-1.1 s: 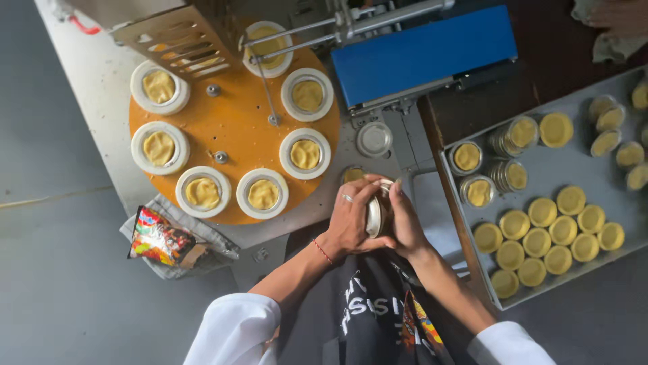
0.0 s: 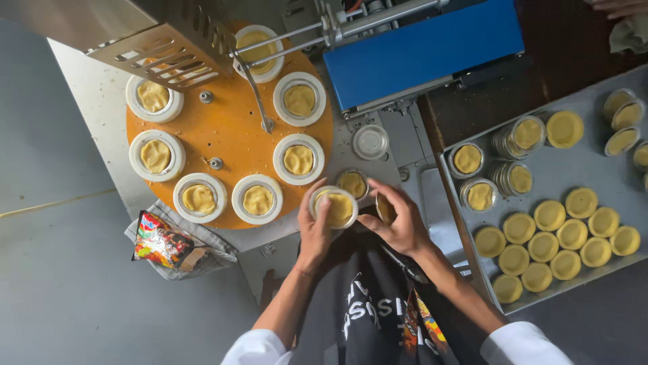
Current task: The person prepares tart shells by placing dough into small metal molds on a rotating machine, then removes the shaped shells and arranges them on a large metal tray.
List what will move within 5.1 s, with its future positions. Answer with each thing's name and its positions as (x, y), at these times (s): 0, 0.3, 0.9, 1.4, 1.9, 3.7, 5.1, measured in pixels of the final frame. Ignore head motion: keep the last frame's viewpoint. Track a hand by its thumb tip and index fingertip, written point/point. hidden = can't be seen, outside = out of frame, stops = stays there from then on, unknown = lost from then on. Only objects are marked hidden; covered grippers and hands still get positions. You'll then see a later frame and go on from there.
stack of metal molds with dough: (333, 207) (319, 214) (336, 202) (350, 193) stops
small metal mold with dough: (385, 208) (350, 191) (349, 195) (507, 239) hidden hidden hidden
stack of empty metal molds: hidden hidden hidden hidden hidden (545, 242) (424, 209)
left hand: (328, 197)/(325, 179) (296, 212)/(302, 195) (313, 220)/(328, 209) (387, 215)/(371, 169) (411, 200)/(384, 155) unknown
right hand: (359, 221)/(370, 181) (336, 212)/(344, 169) (333, 214)/(335, 189) (498, 220)/(520, 204) (633, 183)/outside (577, 245)/(561, 213) (443, 194)/(426, 185)

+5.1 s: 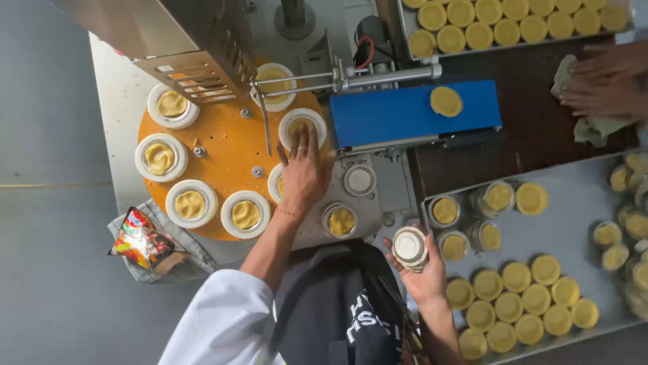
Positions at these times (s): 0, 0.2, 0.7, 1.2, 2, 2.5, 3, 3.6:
stack of empty metal molds: (410, 247) (378, 247) (274, 227) hidden hidden hidden hidden hidden
pressed yellow tart shell: (272, 84) (272, 84) (272, 84) (393, 123) (362, 220) (414, 259) (443, 295) (512, 298)
left hand: (335, 157)/(313, 127) (370, 229)/(359, 183) (276, 230)/(274, 213) (338, 176)/(344, 154) (359, 227)/(385, 179) (391, 213)/(412, 195) (456, 254)/(471, 247) (532, 284)/(529, 272)
right hand: (429, 236)/(415, 225) (405, 232)/(379, 223) (315, 235)/(322, 202) (377, 138)/(416, 106) (343, 250)/(413, 198) (470, 281)/(447, 236) (494, 339)/(469, 278) (543, 299)/(519, 280)

